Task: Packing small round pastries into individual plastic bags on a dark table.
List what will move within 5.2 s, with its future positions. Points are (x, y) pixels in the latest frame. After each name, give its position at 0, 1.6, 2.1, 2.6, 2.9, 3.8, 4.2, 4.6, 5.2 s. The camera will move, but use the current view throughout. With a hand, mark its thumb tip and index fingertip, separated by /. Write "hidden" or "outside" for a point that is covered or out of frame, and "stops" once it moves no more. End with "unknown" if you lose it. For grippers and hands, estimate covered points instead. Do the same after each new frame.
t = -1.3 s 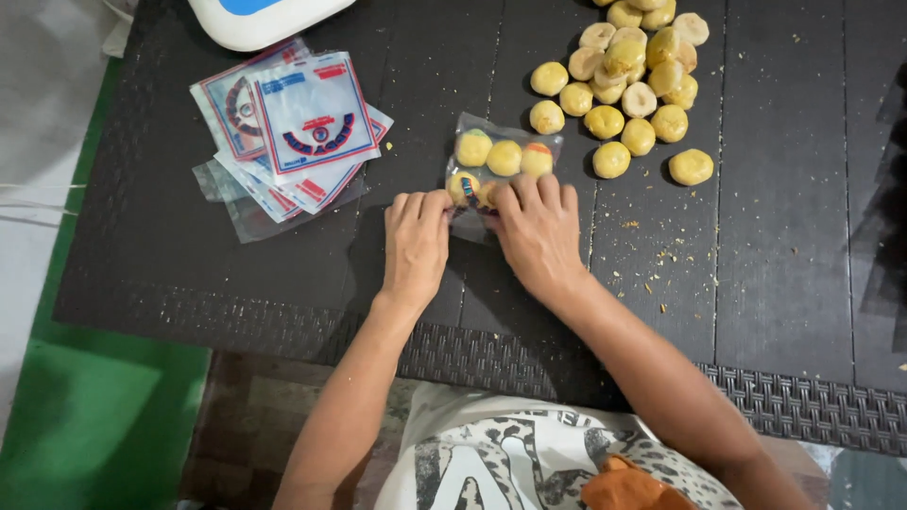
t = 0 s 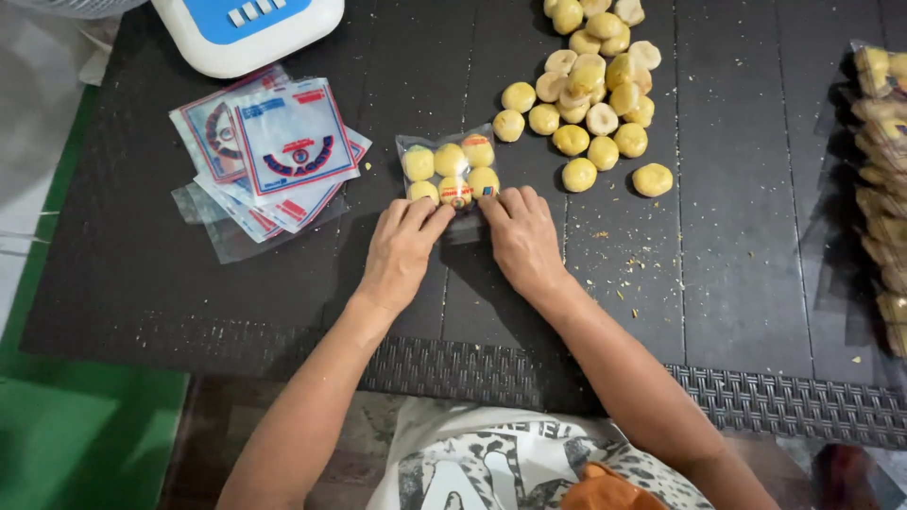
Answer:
clear printed pastry bag: (448, 178) (555, 261) (692, 231) (774, 213) (812, 229) stops
clear printed pastry bag: (293, 136) (293, 136) (289, 142) (275, 132) (270, 127) (432, 204) (439, 196) (450, 200) (458, 195)
round yellow pastry: (509, 125) (509, 125) (509, 125) (509, 125) (509, 125) (516, 180) (494, 224) hidden hidden
round yellow pastry: (578, 174) (578, 174) (578, 174) (578, 174) (578, 174) (578, 174) (578, 174) (583, 179) (494, 220)
left hand: (439, 223)/(449, 217) (499, 276)/(503, 277) (322, 198)/(313, 181) (320, 172)/(300, 173) (313, 170)/(296, 179) (453, 233)/(460, 204) (474, 235)/(482, 197) (482, 236)/(490, 201) (494, 223)/(498, 189)
right hand: (490, 214)/(485, 205) (606, 295)/(563, 291) unknown

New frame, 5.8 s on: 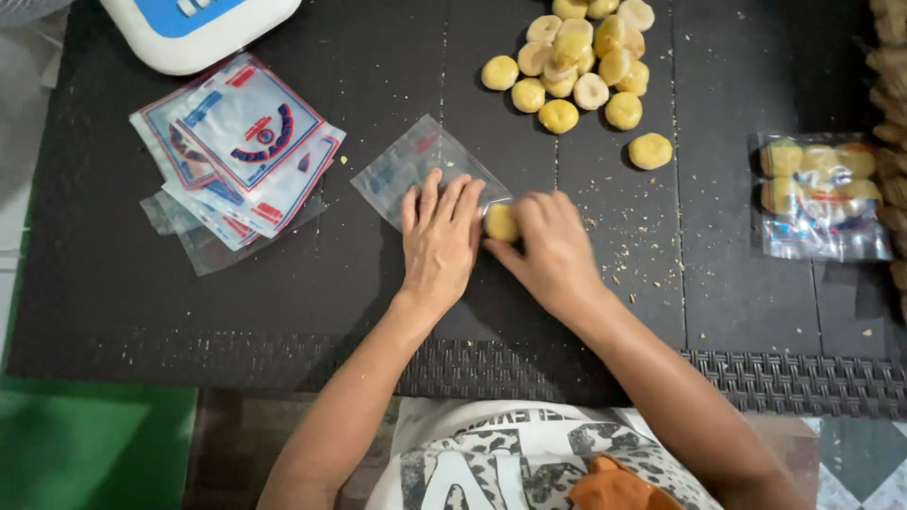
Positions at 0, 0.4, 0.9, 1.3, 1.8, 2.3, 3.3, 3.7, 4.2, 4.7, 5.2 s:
clear printed pastry bag: (429, 184) (417, 176) (428, 178) (424, 173) (407, 166) (441, 180) (449, 183) (448, 188) (434, 194) (417, 189) (391, 188)
round yellow pastry: hidden hidden (403, 201) (398, 191) (372, 148) (401, 190) (407, 193) (404, 196) (397, 185) (384, 186) (359, 169)
round yellow pastry: (459, 203) (450, 199) (439, 195) (437, 193) (408, 136) (425, 166) (431, 170) (428, 175) (427, 167) (416, 167) (396, 152)
round yellow pastry: (502, 222) (486, 204) (467, 182) (462, 174) (436, 124) (450, 146) (457, 149) (455, 156) (456, 156) (444, 155) (424, 149)
round yellow pastry: (558, 116) (558, 116) (558, 116) (558, 116) (558, 116) (555, 155) hidden hidden (411, 222) hidden hidden
round yellow pastry: (649, 150) (649, 150) (649, 150) (649, 150) (649, 150) (649, 150) (506, 217) (498, 212) (468, 203) (439, 194) (411, 186)
round yellow pastry: (624, 111) (624, 111) (624, 111) (624, 111) (624, 111) (624, 111) (624, 111) (613, 116) (522, 252) (483, 220) (447, 189)
left hand: (479, 210)/(479, 184) (470, 221)/(472, 190) (416, 218)/(411, 215) (424, 223)/(432, 215) (387, 208)/(399, 158) (471, 228)/(482, 186) (482, 210)/(486, 179) (498, 224)/(496, 203) (473, 219)/(494, 185) (460, 222)/(470, 201) (390, 232)/(392, 195)
right hand: (493, 247)/(515, 217) (474, 217)/(485, 187) (477, 213)/(480, 212) (478, 215)/(472, 203) (470, 206)/(453, 141) (554, 171)/(563, 140) (497, 240)/(512, 201) (600, 127)/(617, 102) (510, 275)/(534, 240) (476, 232)/(488, 203) (458, 209)/(461, 211)

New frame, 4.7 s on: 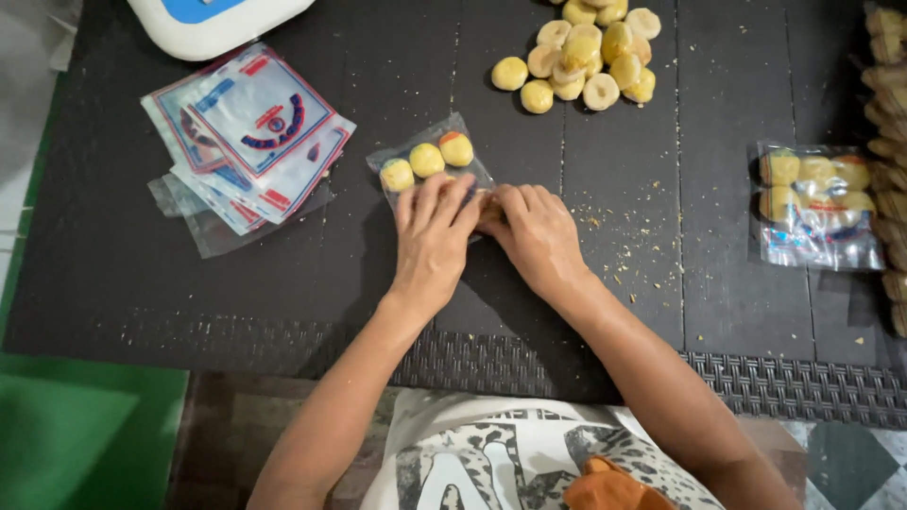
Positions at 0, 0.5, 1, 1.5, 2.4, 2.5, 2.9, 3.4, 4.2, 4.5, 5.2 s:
clear printed pastry bag: (432, 177) (407, 175) (408, 181) (419, 181) (413, 187) (407, 186) (407, 186) (484, 191) (806, 119) stops
clear printed pastry bag: (261, 112) (261, 112) (261, 112) (261, 112) (261, 112) (261, 112) (261, 112) (262, 105) (250, 112) (364, 121) (430, 176)
round yellow pastry: (397, 176) (375, 157) (385, 156) (395, 145) (394, 159) (389, 160) (392, 162) hidden hidden hidden (778, 99)
round yellow pastry: (427, 160) (406, 145) (416, 149) (428, 144) (426, 154) (420, 151) (423, 153) hidden hidden hidden (811, 102)
round yellow pastry: (456, 149) (438, 141) (448, 149) (460, 147) (457, 150) (452, 146) (454, 147) hidden hidden hidden (844, 105)
round yellow pastry: (448, 187) (419, 179) hidden hidden hidden hidden (424, 186) hidden hidden hidden hidden
round yellow pastry: (491, 215) (455, 184) (456, 190) (460, 186) (458, 181) (457, 180) (456, 178) hidden hidden hidden hidden
round yellow pastry: (509, 74) (509, 74) (509, 74) (509, 74) (509, 74) (509, 74) (509, 74) (509, 74) (509, 74) (509, 74) (501, 134)
left hand: (471, 213)/(482, 193) (400, 222)/(405, 184) (459, 205)/(454, 174) (458, 195)/(452, 169) (391, 244)/(392, 243) (395, 243)/(395, 244) (409, 240)/(413, 225) (314, 154)/(310, 135) (292, 144)/(274, 153) (391, 180)/(377, 183) (449, 226)/(458, 200)
right hand: (483, 226)/(498, 198) (468, 202)/(470, 204) (474, 223)/(473, 222) (468, 231)/(463, 229) (405, 215)/(402, 199) (396, 210)/(401, 199) (431, 239)/(417, 199) (532, 178)/(525, 195) (659, 194)/(684, 147) (430, 186)/(439, 169) (501, 147)/(498, 111)

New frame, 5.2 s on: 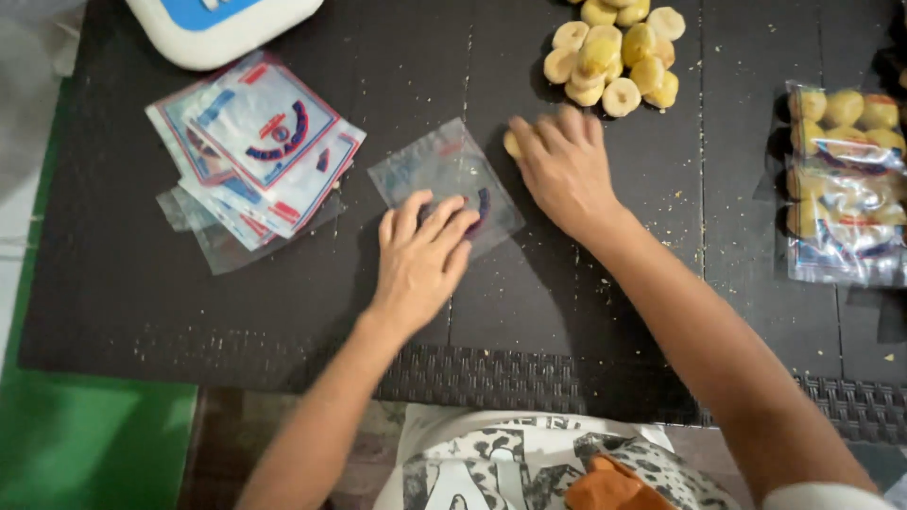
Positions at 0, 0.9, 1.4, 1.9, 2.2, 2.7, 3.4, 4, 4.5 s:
clear printed pastry bag: (445, 188) (481, 201) (476, 185) (474, 192) (470, 190) (448, 186) (463, 189) (473, 192) (463, 176)
round yellow pastry: (517, 143) hidden hidden hidden hidden hidden hidden (440, 204) (431, 154)
round yellow pastry: hidden (583, 158) (507, 215) hidden hidden hidden hidden (470, 193) (462, 144)
round pastry with pale underside: (621, 96) (621, 96) (621, 96) (606, 167) (531, 217) (505, 211) (509, 217) (504, 194) (493, 155)
left hand: (466, 242)/(475, 216) (492, 232)/(507, 199) (510, 225)/(507, 194) (508, 219)/(512, 197) (508, 220)/(514, 191) (484, 222)/(496, 190) (507, 225)/(518, 193) (444, 225)/(450, 221) (418, 207)/(434, 174)
right hand: (518, 158)/(516, 123) (576, 180)/(590, 149) (545, 227)/(536, 210) (592, 177)/(601, 152) (539, 241)/(560, 207) (516, 231)/(518, 198) (524, 241)/(521, 239) (513, 226)/(509, 220) (502, 227)/(498, 176)

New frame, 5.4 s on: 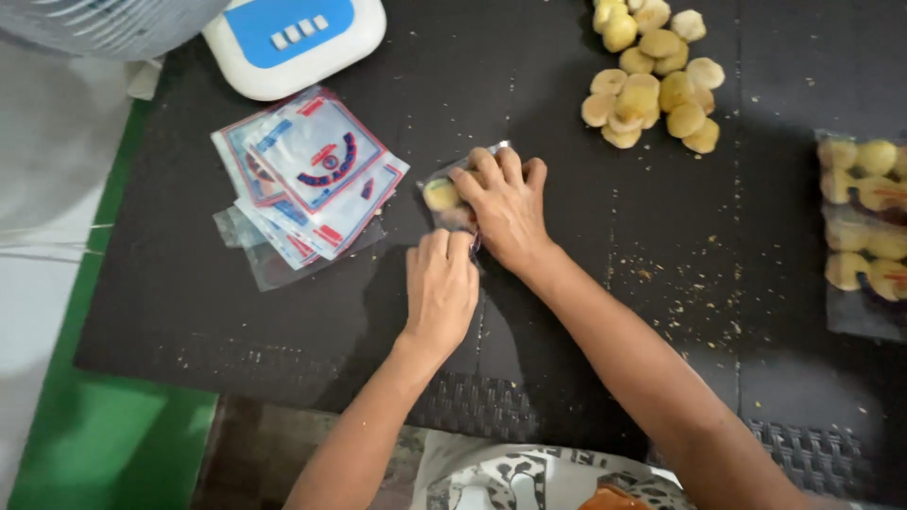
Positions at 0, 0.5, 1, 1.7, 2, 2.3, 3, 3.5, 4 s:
clear printed pastry bag: (475, 195) (480, 213) (476, 209) (505, 237) (516, 240) (530, 244) (539, 254) (526, 251) (514, 241)
round yellow pastry: (441, 195) (443, 191) (428, 195) (451, 224) (458, 228) (464, 233) (468, 233) (461, 234) (457, 220)
round yellow pastry: (483, 180) (473, 179) (458, 177) (476, 204) (483, 207) (490, 212) (495, 214) (486, 215) (487, 207)
round pastry with pale underside: (513, 179) (504, 171) (488, 165) (505, 189) (513, 192) (522, 198) (529, 203) (519, 203) (523, 199)
round yellow pastry: hidden hidden hidden (626, 216) (642, 240) (529, 273) hidden hidden hidden
round yellow pastry: hidden hidden hidden hidden hidden (650, 228) (559, 291) (536, 281) hidden
round yellow pastry: hidden hidden hidden hidden hidden (681, 236) (583, 308) (565, 279) (538, 266)
round pastry with pale underside: hidden hidden hidden (625, 181) (647, 188) stops
left hand: (465, 258)/(469, 248) (465, 243)/(478, 209) (464, 244)/(471, 205) (518, 265)/(521, 227) (521, 259)/(521, 224) (523, 265)/(527, 232) (529, 264)/(540, 238) (531, 271)/(533, 241) (518, 280)/(523, 249)
right hand: (456, 208)/(455, 176) (526, 222)/(509, 193) (521, 223)/(496, 185) (639, 230)/(637, 183) (634, 257)/(646, 223) (527, 295)/(523, 262) (572, 289)/(582, 283) (563, 294)/(566, 277) (524, 285)/(539, 240)

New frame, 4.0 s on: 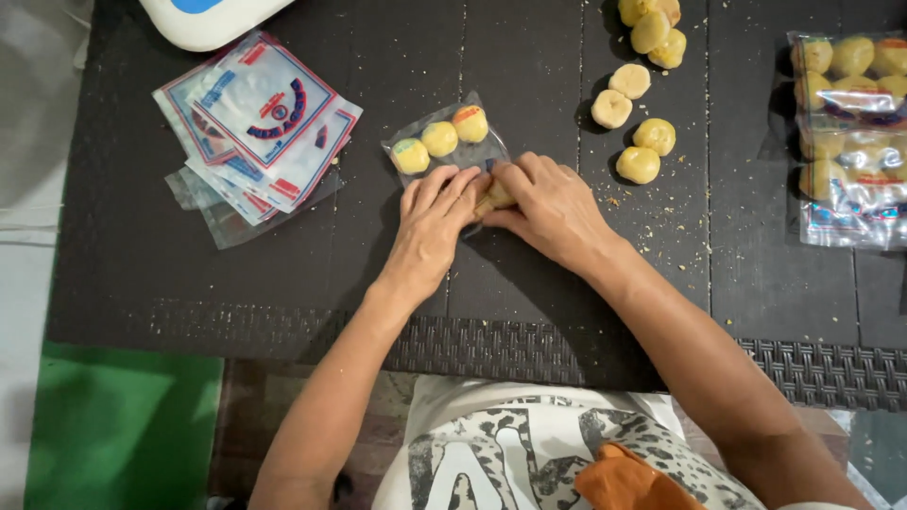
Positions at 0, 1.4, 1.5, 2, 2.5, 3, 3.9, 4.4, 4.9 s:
clear printed pastry bag: (451, 159) (463, 172) (501, 175) outside (778, 13) (778, 13) hidden hidden hidden
clear printed pastry bag: (262, 98) (262, 98) (262, 98) (263, 105) (263, 100) (257, 108) (474, 188) (462, 162) (516, 218)
round yellow pastry: (410, 156) (421, 175) hidden hidden hidden hidden hidden hidden hidden
round yellow pastry: (439, 139) (453, 163) hidden hidden hidden hidden hidden hidden hidden
round pastry with pale underside: (471, 123) (484, 147) hidden hidden hidden hidden hidden hidden hidden
round pastry with pale underside: (611, 109) (611, 109) (611, 109) (611, 109) (611, 109) (611, 109) (611, 109) (611, 109) (628, 113)
round pastry with pale underside: (629, 82) (629, 82) (629, 82) (629, 82) (629, 82) (629, 82) (629, 82) (629, 82) (654, 85)
left hand: (476, 213)/(481, 182) (418, 205)/(435, 196) (385, 155)/(402, 150) (330, 159)/(324, 162) (312, 145)/(293, 133) (297, 138)/(286, 141) (450, 189)/(433, 187) (421, 150)/(417, 161) (534, 261)/(527, 263)
right hand: (487, 220)/(497, 172) (470, 204)/(474, 205) (515, 186)/(515, 190) outside (628, 124)/(639, 131) (439, 235)/(437, 217) (488, 148)/(488, 121) (503, 177)/(501, 170) (625, 111)/(632, 97)

